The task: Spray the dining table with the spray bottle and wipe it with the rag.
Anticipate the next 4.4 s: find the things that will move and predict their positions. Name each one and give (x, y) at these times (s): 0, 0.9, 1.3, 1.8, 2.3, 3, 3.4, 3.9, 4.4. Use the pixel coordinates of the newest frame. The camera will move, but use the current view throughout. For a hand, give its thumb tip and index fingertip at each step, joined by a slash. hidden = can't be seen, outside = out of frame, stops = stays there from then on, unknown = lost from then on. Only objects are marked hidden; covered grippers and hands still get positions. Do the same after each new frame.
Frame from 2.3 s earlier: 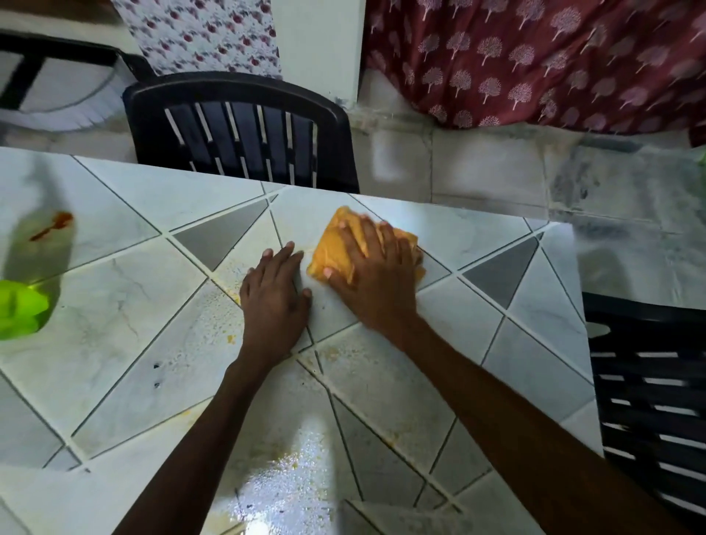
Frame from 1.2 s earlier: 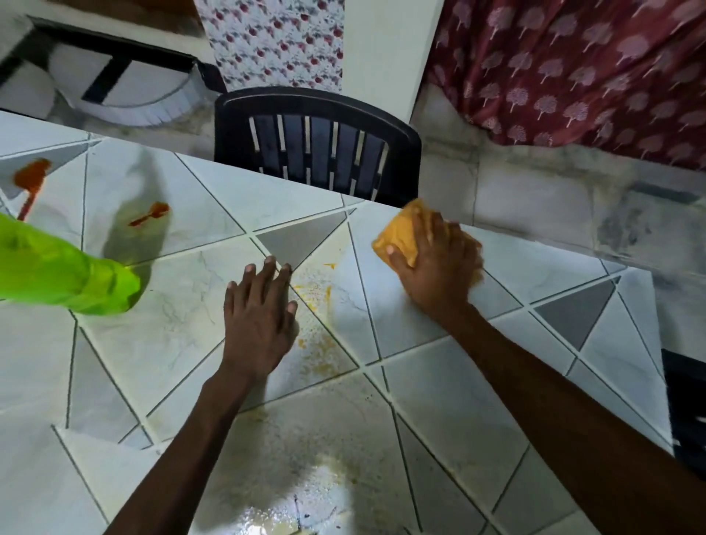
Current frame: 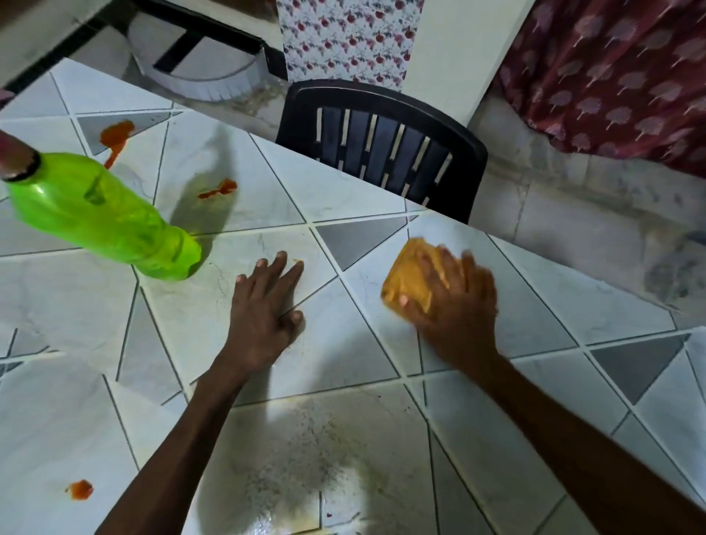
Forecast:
orange folded rag: (432, 281) (308, 278) (394, 292) (425, 371) (500, 487) (573, 526) (582, 460) (693, 458) outside
left hand: (298, 310)/(298, 269) (276, 380)/(244, 287) (276, 383)/(244, 288) (288, 409)/(273, 328) (393, 423)/(379, 335) (398, 433)/(421, 353) (443, 500)/(459, 397) (542, 531)/(567, 430) (532, 532)/(560, 430)
right hand: (404, 296)/(424, 257) (273, 300)/(294, 251) (359, 301)/(386, 261) (395, 390)/(408, 339) (459, 512)/(483, 448) outside/(570, 483) (548, 467)/(585, 428) (661, 447)/(699, 429) outside

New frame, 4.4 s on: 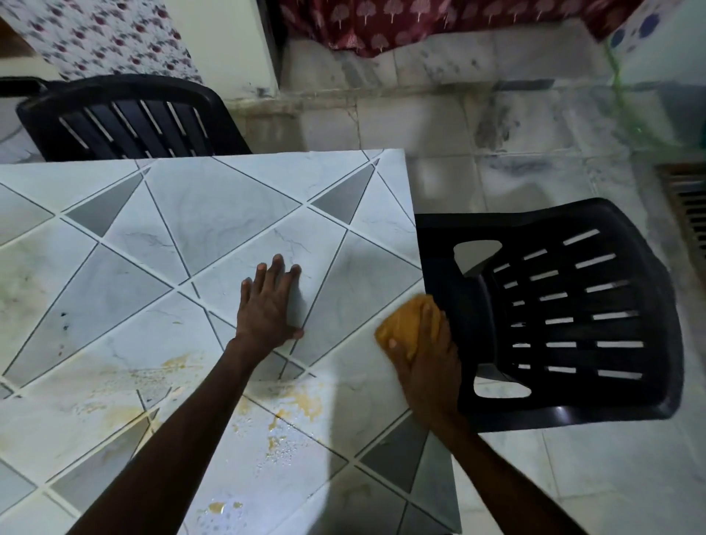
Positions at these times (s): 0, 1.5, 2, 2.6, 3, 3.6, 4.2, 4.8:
orange folded rag: (416, 331) (395, 435) (300, 393) (280, 386) (317, 365) (261, 394) (198, 415) (122, 419)
left hand: (301, 337)/(291, 264) (276, 370)/(269, 333) (222, 418)/(213, 380) (192, 459)/(177, 409) (151, 446)/(123, 406) (82, 453)/(50, 423) (48, 481)/(25, 449) outside
right hand: (393, 340)/(430, 308) (363, 460)/(383, 406) (268, 415)/(292, 365) (248, 405)/(273, 356) (290, 381)/(318, 336) (241, 424)/(254, 370) (183, 450)/(183, 393) (110, 453)/(105, 395)

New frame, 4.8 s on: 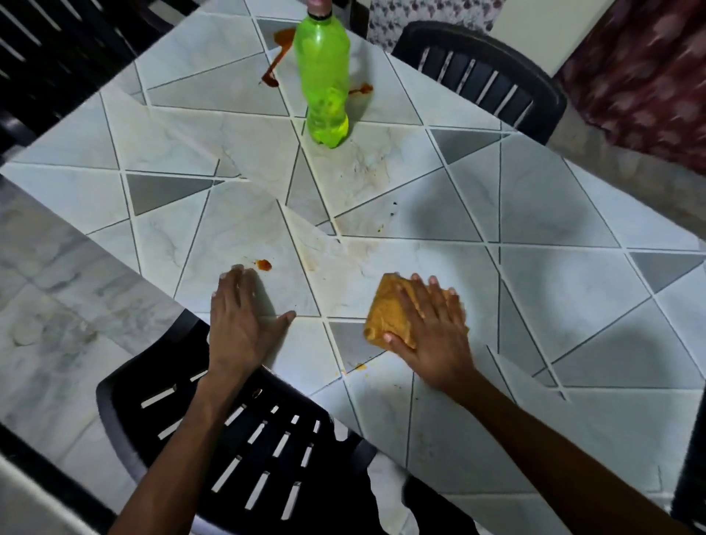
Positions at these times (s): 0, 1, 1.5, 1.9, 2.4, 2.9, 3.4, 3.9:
orange folded rag: (410, 315) (401, 231) (423, 376) (339, 287) (496, 408) (593, 451) (668, 449) outside
left hand: (291, 315)/(246, 273) (277, 315)/(235, 272) (279, 314)/(236, 273) (279, 315)/(238, 274) (391, 351)/(389, 317) (499, 418)/(501, 374) (538, 472)/(562, 420) (534, 470)/(566, 420)
right hand: (388, 334)/(404, 287) (369, 232)/(404, 208) (398, 403)/(410, 354) (309, 304)/(332, 262) (461, 420)/(488, 383) (561, 445)/(599, 426) (648, 431)/(688, 433) outside

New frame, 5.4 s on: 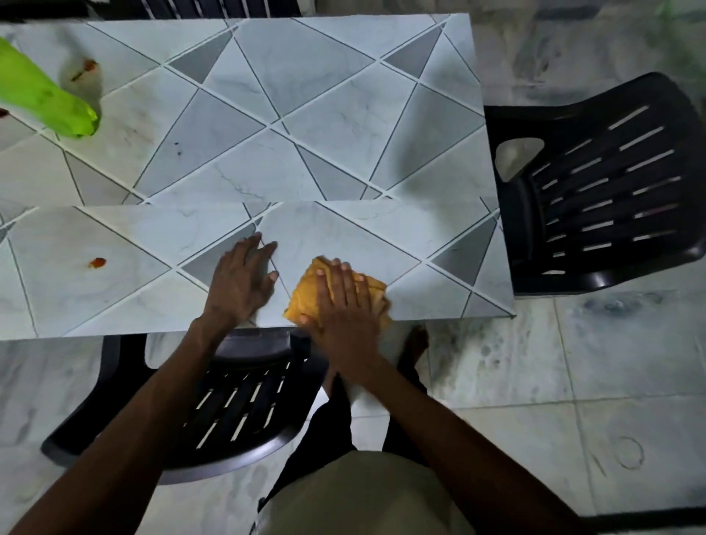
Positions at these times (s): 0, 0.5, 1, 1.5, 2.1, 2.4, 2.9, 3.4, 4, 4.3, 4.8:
orange folded rag: (335, 296) (378, 268) (416, 259) (296, 306) (219, 310) (245, 245) (231, 277) (179, 308) (135, 300) (151, 302) (147, 306)
left hand: (277, 274)/(271, 247) (257, 270)/(269, 254) (246, 265)/(255, 247) (161, 285)/(173, 264) (110, 304)/(119, 283) (99, 305)/(104, 283) (61, 314)/(77, 293) (67, 321)/(78, 290) (25, 296)/(41, 275) outside/(11, 262) (1, 297)/(13, 260)
right hand: (302, 315)/(325, 274) (339, 265)/(381, 239) (388, 251)/(425, 230) (267, 327)/(283, 284) (187, 326)/(209, 284) (212, 242)/(255, 218) (203, 281)/(232, 249) (146, 328)/(166, 288) (103, 306)/(135, 273) (115, 294)/(170, 281) (122, 297)/(164, 289)

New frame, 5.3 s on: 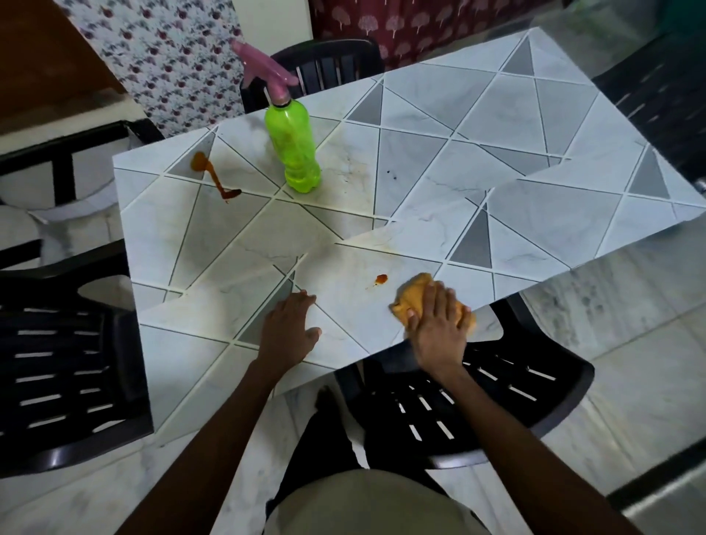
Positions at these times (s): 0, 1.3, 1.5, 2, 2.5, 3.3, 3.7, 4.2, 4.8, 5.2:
orange folded rag: (429, 307) (367, 211) (378, 207) (462, 246) (465, 247) (474, 245) stops
green spray bottle with pink trigger: (291, 138) (294, 131) (303, 127) (366, 158) (394, 184) (338, 232) (320, 233) (286, 229) (209, 279) (256, 304)
left hand: (315, 337)/(310, 302) (315, 130)/(278, 99) (321, 130)/(286, 101) (388, 158)/(361, 123) (421, 191)/(396, 146) (274, 220)/(257, 207) (239, 237)/(201, 197) (230, 240)/(197, 198) (191, 260)/(139, 239) (192, 278)/(128, 268)
right hand: (412, 314)/(430, 290) (355, 165)/(348, 176) (368, 158)/(366, 172) (465, 203)/(467, 227) (470, 204)/(494, 189) (322, 136)/(318, 127) (292, 153)/(298, 140) (275, 157)/(269, 138) (163, 210)/(152, 213) (197, 245)/(181, 239)

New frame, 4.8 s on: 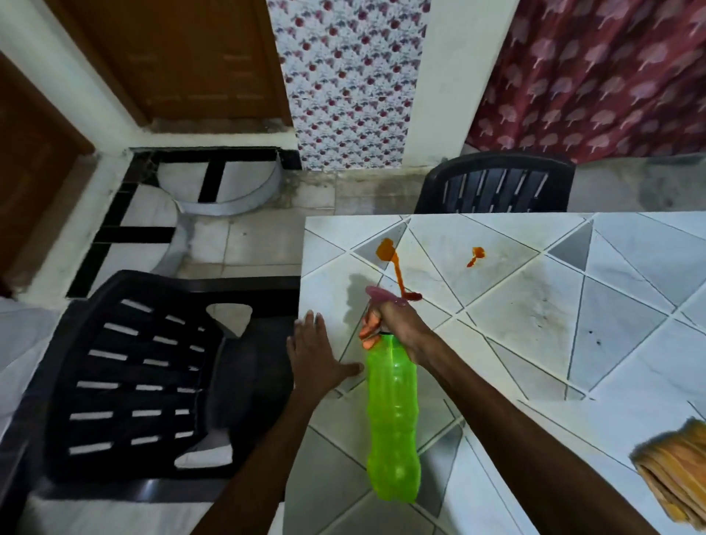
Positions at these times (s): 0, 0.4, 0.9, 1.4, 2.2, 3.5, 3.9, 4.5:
green spray bottle with pink trigger: (392, 406) (436, 462) (554, 501) outside outside outside outside outside
left hand: (367, 365)/(317, 316) (361, 386)/(300, 347) (431, 409)/(379, 351) (427, 463)/(365, 409) (378, 525)/(304, 472) outside/(295, 532) outside/(409, 493) outside/(542, 470)
right hand: (375, 320)/(362, 319) (399, 372)/(377, 352) (581, 418)/(581, 375) (551, 515)/(529, 503) outside outside outside outside

